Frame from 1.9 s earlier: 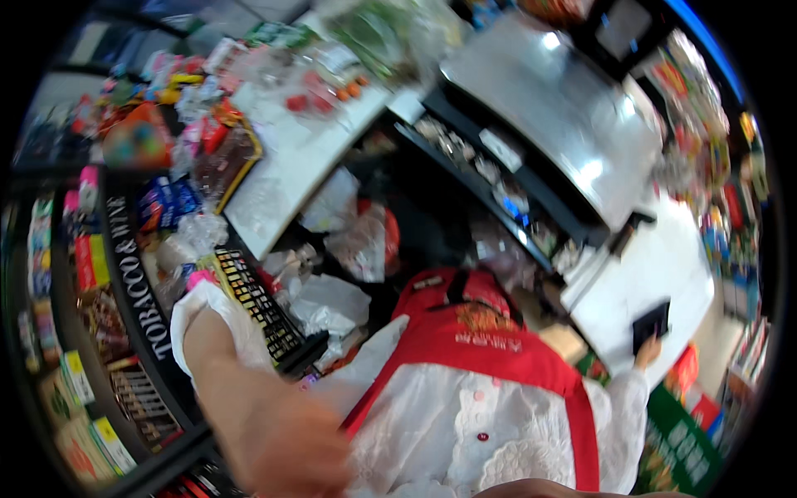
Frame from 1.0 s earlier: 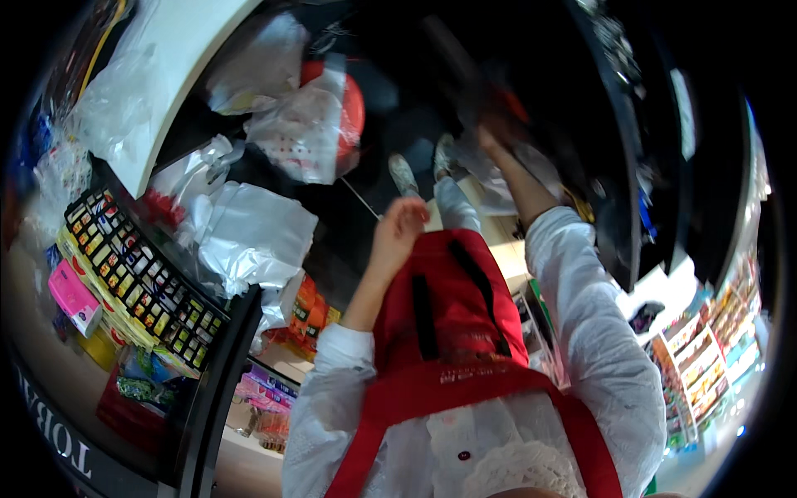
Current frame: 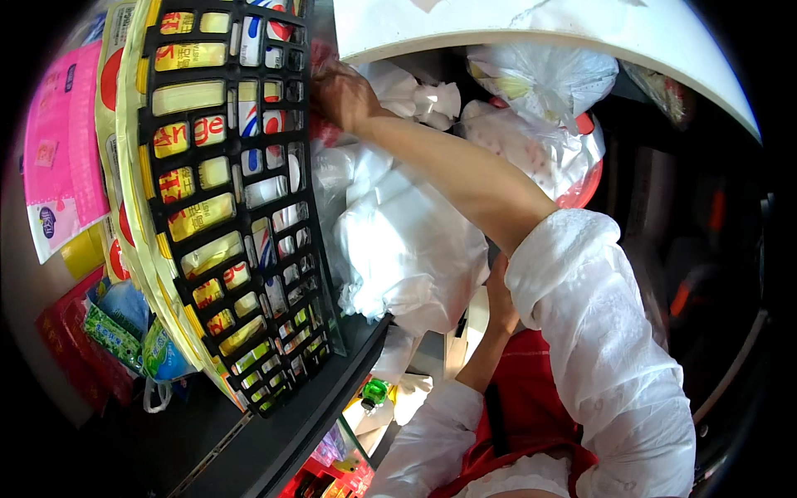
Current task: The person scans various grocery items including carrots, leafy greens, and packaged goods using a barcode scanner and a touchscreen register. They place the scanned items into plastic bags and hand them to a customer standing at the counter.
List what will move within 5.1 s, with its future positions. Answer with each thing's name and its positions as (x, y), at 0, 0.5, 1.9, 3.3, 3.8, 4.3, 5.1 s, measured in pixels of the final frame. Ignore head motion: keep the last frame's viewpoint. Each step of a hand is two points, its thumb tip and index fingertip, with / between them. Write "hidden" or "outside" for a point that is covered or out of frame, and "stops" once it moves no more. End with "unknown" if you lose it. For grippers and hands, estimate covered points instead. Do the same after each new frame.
clear shopping bag with red print: (336, 106) (348, 129) (388, 158) hidden hidden hidden hidden
left hand: (530, 261)/(515, 246) (425, 169)/(438, 155) (390, 125)/(400, 109) unknown
right hand: (311, 95)/(310, 86) (371, 135)/(374, 128) (475, 220)/(496, 216) unknown

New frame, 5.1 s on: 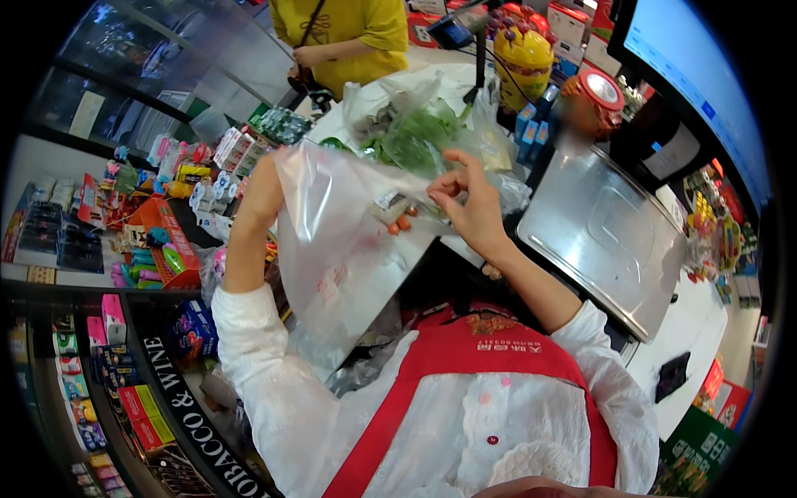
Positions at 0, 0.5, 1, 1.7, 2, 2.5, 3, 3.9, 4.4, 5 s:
clear shopping bag with red print: (334, 230) (364, 264) (353, 242) (411, 279) (370, 211) (345, 239) (315, 159) (256, 103) (303, 140) (303, 129)
left hand: (300, 157)/(311, 163) (300, 227)/(302, 218) (274, 182)/(281, 177) (409, 250)/(399, 240) (257, 202)/(258, 207) (278, 180)/(244, 143) (237, 125)/(242, 110) (143, 139)/(143, 130) (253, 154)/(253, 140) (266, 136)/(259, 121)
right hand: (431, 201)/(439, 161) (428, 267)/(430, 254) (445, 252)/(449, 246) (383, 243)/(412, 250) (430, 175)/(439, 175) (420, 128)/(436, 139) (348, 61)/(361, 54) (344, 72)/(332, 72) (319, 155)/(308, 153) (333, 157)/(314, 134)

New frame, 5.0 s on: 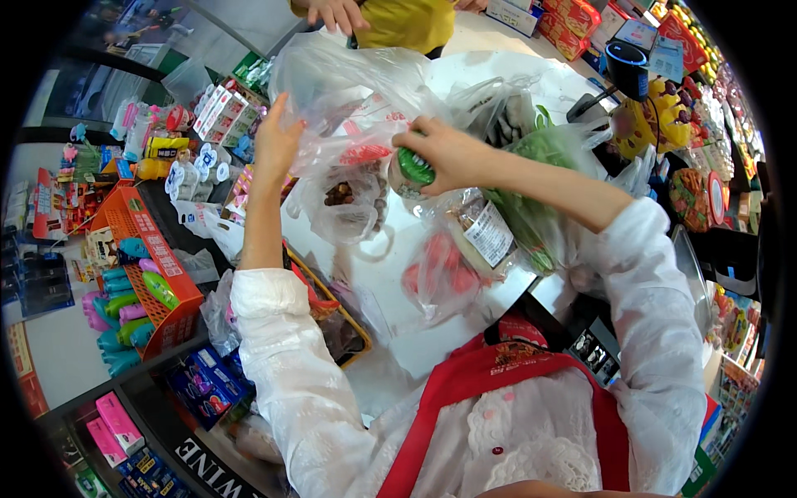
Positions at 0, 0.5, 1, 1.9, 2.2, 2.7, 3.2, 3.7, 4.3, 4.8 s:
clear shopping bag with red print: (349, 110) (375, 134) (382, 126) (389, 116) (404, 110) (404, 110) (404, 110) (411, 98) (392, 121) (414, 120)
jar with green lid: (412, 169) (349, 96) (434, 74) (454, 61) stops
pale food packet with white label: (482, 233) (482, 233) (482, 233) (482, 233) (482, 233) (480, 244) (480, 236) (489, 153) (391, 124) (393, 130)
left hand: (300, 123)/(285, 96) (340, 101)/(314, 63) (343, 179)/(321, 131) (357, 177)/(351, 145) (420, 282)/(391, 232) (431, 308)/(426, 304) (431, 283)/(422, 252) (390, 195)/(385, 187) (383, 177)/(378, 166) (385, 172)/(382, 164)
right hand: (424, 182)/(397, 139) (355, 121)/(342, 77) (444, 95)/(425, 66) (468, 140)/(451, 122) (521, 229)/(509, 205) (477, 236)/(433, 224) (451, 211)/(447, 211) (526, 113)/(529, 106) (397, 106)/(395, 96) (423, 311)/(412, 303)

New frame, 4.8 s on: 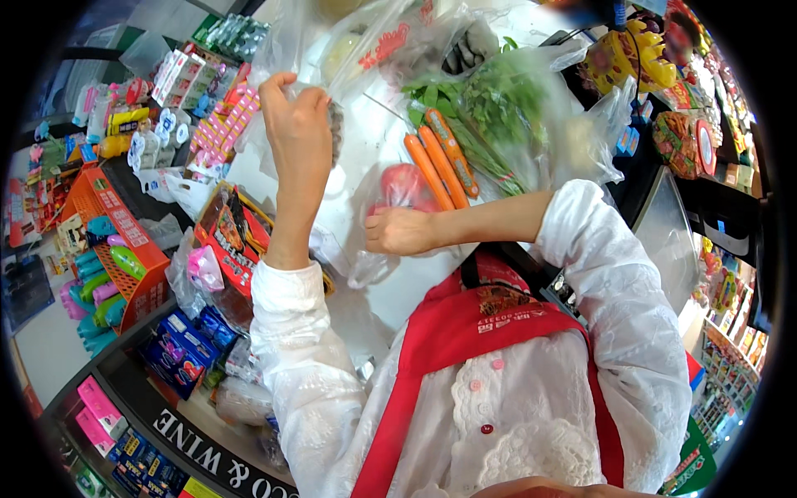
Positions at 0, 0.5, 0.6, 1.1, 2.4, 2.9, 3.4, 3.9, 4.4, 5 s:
clear shopping bag with red print: (355, 44) (304, 52) (303, 53) (334, 21) (514, 5) (514, 5) (514, 5) (373, 30) (366, 25) (364, 27)
bag of tomatoes: (402, 197) (392, 15) outside (376, 48) (386, 45) stops
small bag of green vegetables: (508, 97) (508, 97) (508, 97) (508, 97) (496, 188) (487, 153) (468, 80) outside (344, 7) (349, 2)
left hand: (328, 101)/(323, 92) (336, 110)/(326, 99) (339, 110)/(335, 103) (307, 88)/(302, 80) (518, 142)/(509, 139) (542, 107)/(538, 92) (441, 38)/(434, 13) (396, 96)/(384, 70) (378, 111)/(375, 82) (500, 186)/(484, 177)
right hand: (386, 250)/(374, 242) outside outside (350, 24)/(347, 13) (584, 194)/(581, 121) (512, 128)/(498, 105) (544, 38)/(526, 33) outside outside (521, 159)/(536, 142)

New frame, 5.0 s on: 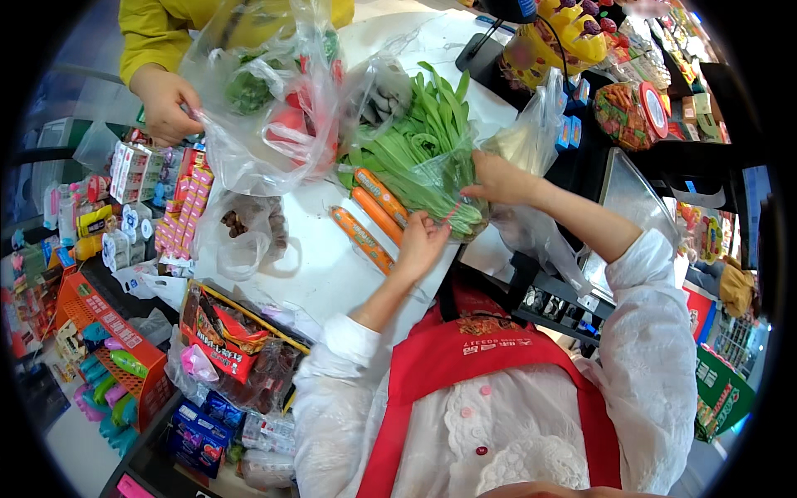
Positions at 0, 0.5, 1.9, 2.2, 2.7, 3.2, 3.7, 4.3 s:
bunch of orange sausages: (374, 218) (374, 218) (375, 235) (289, 138) (262, 97) (261, 121) stops
bunch of long leafy greens: (426, 156) (423, 163) (426, 168) (426, 168) (426, 168) (426, 168) (434, 167) (485, 236)
left hand: (447, 222)/(431, 215) (431, 195)/(435, 200) (368, 241)/(368, 232) (302, 160)/(289, 134) (267, 89)/(275, 99) (362, 177)/(355, 168) (417, 189)/(424, 194) (485, 290)/(484, 267)
right hand: (461, 190)/(474, 165) (444, 179)/(448, 182) (378, 248)/(380, 228) (314, 163)/(315, 140) (243, 122)/(247, 129) (442, 115)/(451, 106) (441, 184)/(445, 188) (510, 281)/(503, 257)

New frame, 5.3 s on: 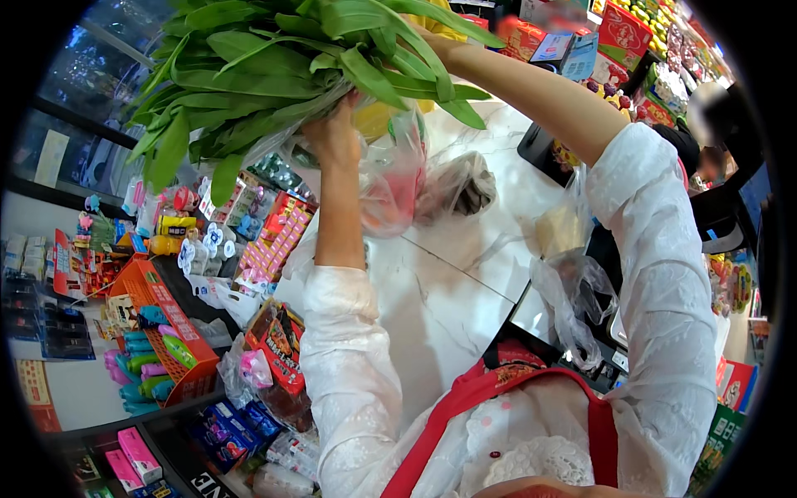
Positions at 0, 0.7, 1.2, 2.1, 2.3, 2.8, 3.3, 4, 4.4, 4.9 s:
clear shopping bag with red print: (389, 181) (389, 181) (389, 181) (359, 177) (360, 171) (342, 169) (365, 150) (378, 151) (368, 187) (407, 169)
bunch of long leafy greens: (293, 68) (329, 66) (333, 112) (352, 185) stops
bag of grey mushrooms: (458, 189) (458, 189) (458, 189) (458, 189) (458, 189) (458, 189) (458, 189) (452, 174) (361, 124) (347, 157)
left hand: (361, 88)/(319, 64) (366, 76)/(337, 63) (383, 108)/(365, 98) (320, 224)/(315, 224) (320, 239)/(322, 238) (305, 233)/(310, 226) (308, 225)/(321, 210) (334, 226)/(343, 215) (359, 246)/(374, 234) (328, 232)/(339, 217)
right hand: (374, 64)/(361, 34) (387, 57)/(371, 44) (366, 92)/(351, 83) (387, 118)/(369, 115) (389, 136)/(366, 134) (360, 154)/(346, 148) (423, 155)/(413, 134) (448, 128)/(444, 130) (243, 11)/(239, 16) (352, 115)/(324, 101)

